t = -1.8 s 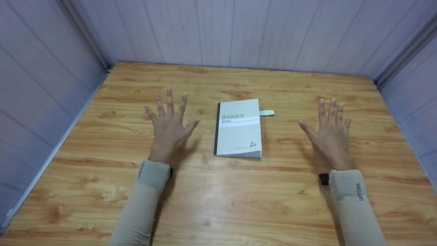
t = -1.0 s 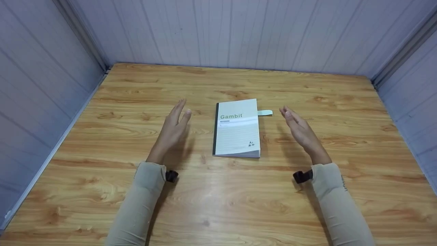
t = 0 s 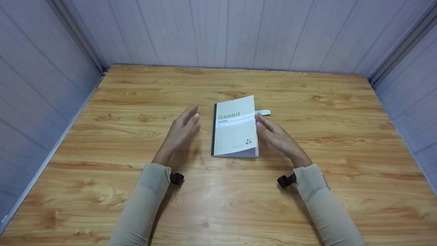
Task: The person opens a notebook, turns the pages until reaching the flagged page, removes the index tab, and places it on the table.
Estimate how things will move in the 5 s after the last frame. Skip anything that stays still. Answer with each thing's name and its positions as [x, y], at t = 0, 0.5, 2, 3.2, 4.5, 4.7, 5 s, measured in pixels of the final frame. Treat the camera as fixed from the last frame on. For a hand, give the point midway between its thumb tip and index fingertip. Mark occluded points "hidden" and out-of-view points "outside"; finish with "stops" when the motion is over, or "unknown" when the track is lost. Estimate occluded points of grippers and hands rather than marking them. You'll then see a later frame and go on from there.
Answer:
Gambit notebook with white pages: [235, 128] [233, 126] [224, 126] [214, 129] stops
left hand: [195, 108] [199, 106] [196, 122] [188, 140] unknown
right hand: [255, 117] [242, 120] [229, 138] [244, 143] unknown

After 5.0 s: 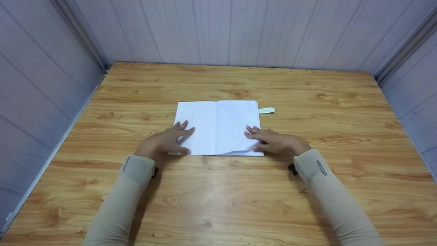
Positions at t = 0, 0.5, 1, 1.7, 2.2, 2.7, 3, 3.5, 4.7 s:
left hand: [190, 139] [191, 138] [205, 132] [236, 140] [243, 145] [240, 145] [240, 143] [240, 134] [213, 112]

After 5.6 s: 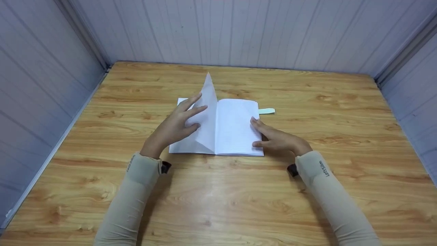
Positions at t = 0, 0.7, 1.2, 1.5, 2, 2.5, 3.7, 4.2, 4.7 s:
left hand: [201, 115] [189, 130] [186, 136] [186, 136] [186, 136] [185, 136] [193, 131] [222, 134] [241, 143]

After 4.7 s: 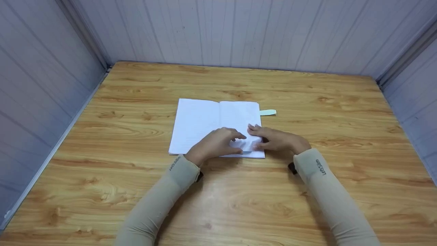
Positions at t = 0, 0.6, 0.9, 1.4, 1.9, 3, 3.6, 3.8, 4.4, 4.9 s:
left hand: [242, 145] [243, 146] [241, 143] [237, 126] [220, 114] [202, 117] [194, 134] [191, 137] unknown
right hand: [248, 137] [249, 137] [251, 136] [257, 125] [256, 128] [251, 132] [250, 136] stops

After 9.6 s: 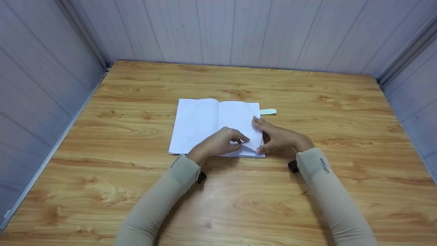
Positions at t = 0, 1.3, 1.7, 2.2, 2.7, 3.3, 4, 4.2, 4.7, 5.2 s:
left hand: [243, 142] [220, 116] [213, 114] [207, 112] [203, 113] [199, 120] [195, 135] [191, 137] unknown

